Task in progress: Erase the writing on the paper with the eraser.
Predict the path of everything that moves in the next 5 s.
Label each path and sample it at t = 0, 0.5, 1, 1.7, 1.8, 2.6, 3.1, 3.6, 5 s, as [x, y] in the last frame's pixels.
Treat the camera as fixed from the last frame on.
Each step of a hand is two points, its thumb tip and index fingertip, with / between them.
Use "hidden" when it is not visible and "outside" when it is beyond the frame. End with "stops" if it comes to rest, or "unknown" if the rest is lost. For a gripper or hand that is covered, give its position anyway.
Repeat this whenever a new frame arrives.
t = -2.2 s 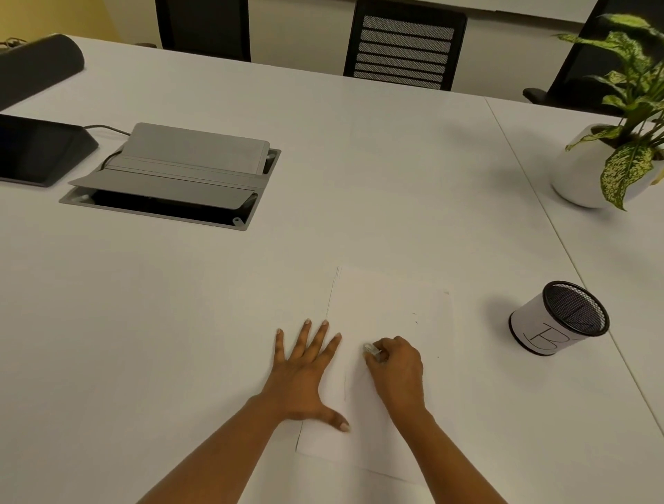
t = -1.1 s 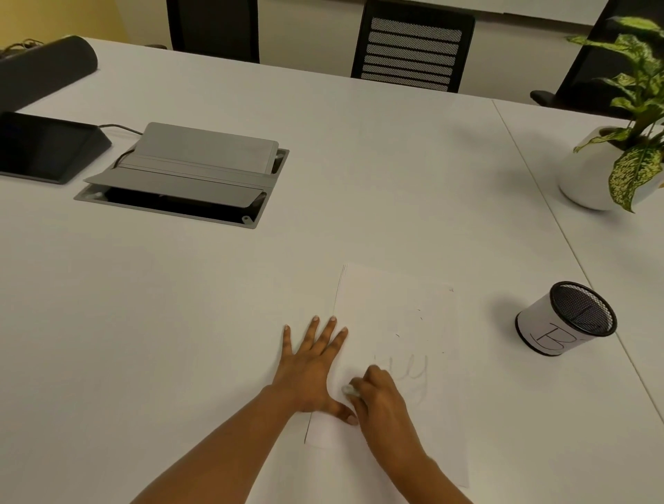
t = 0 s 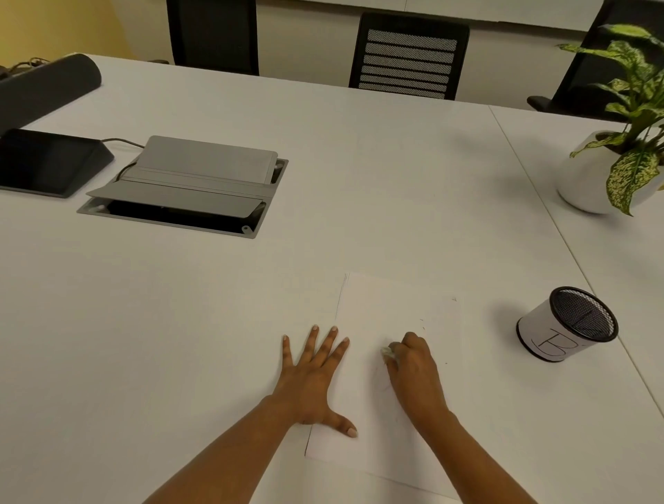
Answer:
small white eraser: [388, 352] [380, 366] [380, 365] [359, 353] [346, 366] [394, 381] [395, 381] [374, 385] [388, 381]
left hand: [360, 434]/[347, 334] [359, 436]/[348, 334] [359, 435]/[348, 334] [360, 433]/[348, 335] [361, 433]/[348, 335] [355, 394]/[334, 348] [366, 376]/[356, 348] [356, 376]/[350, 356] [354, 378]/[348, 355]
right hand: [388, 352]/[393, 366] [381, 368]/[387, 379] [377, 371]/[382, 377] [356, 355]/[354, 365] [348, 366]/[348, 375] [389, 374]/[390, 387] [389, 374]/[389, 370] [367, 381]/[366, 378] [384, 383]/[383, 377]

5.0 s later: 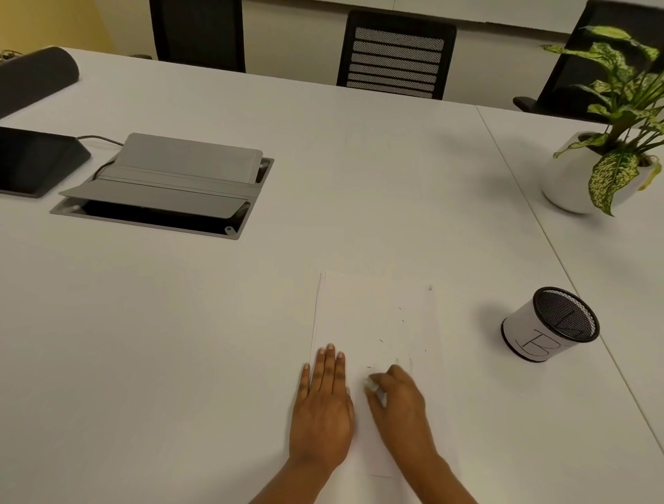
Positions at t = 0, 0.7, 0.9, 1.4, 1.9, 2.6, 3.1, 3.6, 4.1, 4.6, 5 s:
small white eraser: [372, 385] [365, 391] [374, 370] [359, 383] [352, 370] [385, 367] [375, 374] [362, 362] [375, 387] [375, 388] [400, 374]
right hand: [369, 387]/[367, 380] [357, 407]/[358, 393] [371, 375]/[372, 369] [352, 389]/[351, 381] [355, 366]/[352, 366] [380, 372]/[382, 374] [372, 376]/[371, 372] [360, 363]/[358, 360] [371, 386]/[371, 381] [368, 396]/[369, 393] [394, 374]/[394, 378]

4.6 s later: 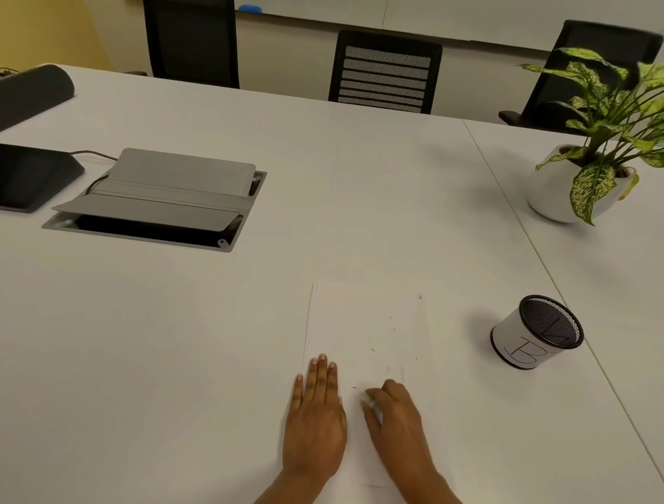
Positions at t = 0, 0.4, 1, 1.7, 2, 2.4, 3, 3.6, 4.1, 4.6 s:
small white eraser: [367, 399] [392, 384] [394, 386] [398, 371] [381, 376] [378, 374] [385, 374] [389, 389] [391, 375] [399, 354]
left hand: [331, 391]/[322, 359] [331, 392]/[323, 357] [332, 390]/[322, 358] [392, 404]/[350, 353] stops
right hand: [360, 407]/[361, 404] [386, 384]/[386, 388] [387, 384]/[389, 389] [395, 372]/[397, 363] [381, 375]/[380, 369] [382, 370]/[379, 368] [384, 371]/[384, 368] [386, 387]/[386, 392] [391, 375]/[391, 380] [398, 351]/[400, 359]

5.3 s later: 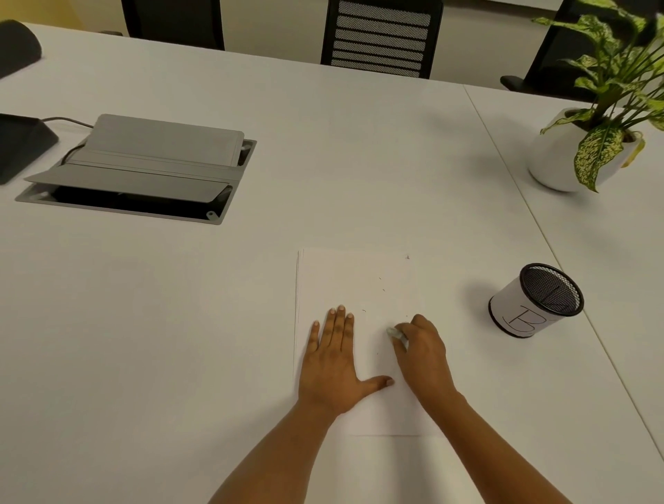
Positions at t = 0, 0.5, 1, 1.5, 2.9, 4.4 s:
small white eraser: [395, 334] [400, 326] [401, 323] [383, 304] [389, 342] [367, 370]
left hand: [392, 368]/[343, 326] [392, 368]/[343, 324] [391, 368]/[342, 325] [392, 369]/[344, 326] [382, 393]/[363, 308] [381, 391]/[363, 308]
right hand: [393, 331]/[396, 336] [400, 319]/[401, 321] [399, 319]/[401, 322] [384, 299]/[387, 295] [388, 337]/[389, 340] [370, 359]/[371, 366]

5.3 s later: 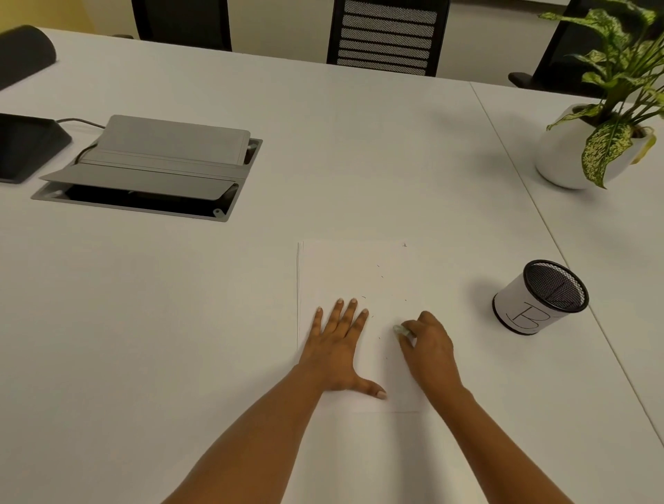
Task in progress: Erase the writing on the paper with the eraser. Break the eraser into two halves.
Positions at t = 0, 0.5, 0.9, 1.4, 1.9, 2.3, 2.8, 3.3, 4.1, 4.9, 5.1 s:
small white eraser: [403, 330] [399, 327] [386, 351] [388, 340] [388, 310] [390, 306] [401, 340] [387, 347] [390, 347] [385, 347] [384, 348]
left hand: [385, 390]/[366, 304] [384, 393]/[367, 305] [385, 393]/[367, 305] [388, 395]/[368, 305] [389, 394]/[368, 303] [388, 393]/[366, 303] [386, 382]/[367, 311] [399, 364]/[387, 345] [382, 342]/[384, 340] [376, 335]/[370, 343] [366, 334]/[368, 341]
right hand: [402, 325]/[406, 334] [398, 322]/[402, 328] [385, 346]/[388, 350] [388, 337]/[390, 345] [389, 308]/[393, 325] [389, 306]/[392, 324] [400, 336]/[398, 342] [392, 342]/[378, 346] [388, 354]/[386, 345] [377, 352]/[382, 352] [385, 343]/[390, 343]

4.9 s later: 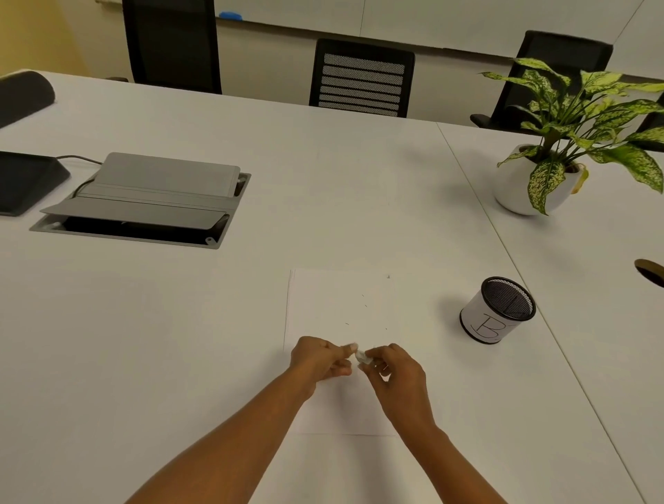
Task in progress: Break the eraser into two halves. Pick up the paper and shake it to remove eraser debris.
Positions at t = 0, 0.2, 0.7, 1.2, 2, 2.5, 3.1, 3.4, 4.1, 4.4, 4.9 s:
small white eraser: [363, 357] [362, 359] [436, 342] [439, 344] [439, 344] [439, 344] hidden hidden hidden hidden hidden
white paper sheets: [343, 345] [343, 345] [343, 345] [345, 347] [339, 356] [351, 342] [364, 370] [363, 378] [364, 382] [378, 382] [368, 381]
left hand: [355, 347]/[350, 356] [347, 347]/[349, 354] [318, 340]/[324, 340] [287, 331]/[278, 322] [291, 327]/[282, 323] [295, 326]/[287, 313] [299, 387]/[295, 369] [299, 404]/[296, 388] [308, 403]/[298, 386] [314, 402]/[313, 387] [306, 392]/[307, 381]
right hand: [356, 362]/[360, 361] [363, 354]/[368, 354] [439, 338]/[445, 346] [400, 351]/[407, 341] [398, 360]/[393, 354] [408, 361]/[410, 346] [432, 419]/[426, 401] [434, 439]/[431, 425] [435, 445]/[431, 413] [429, 446]/[434, 414] [498, 359]/[450, 375]

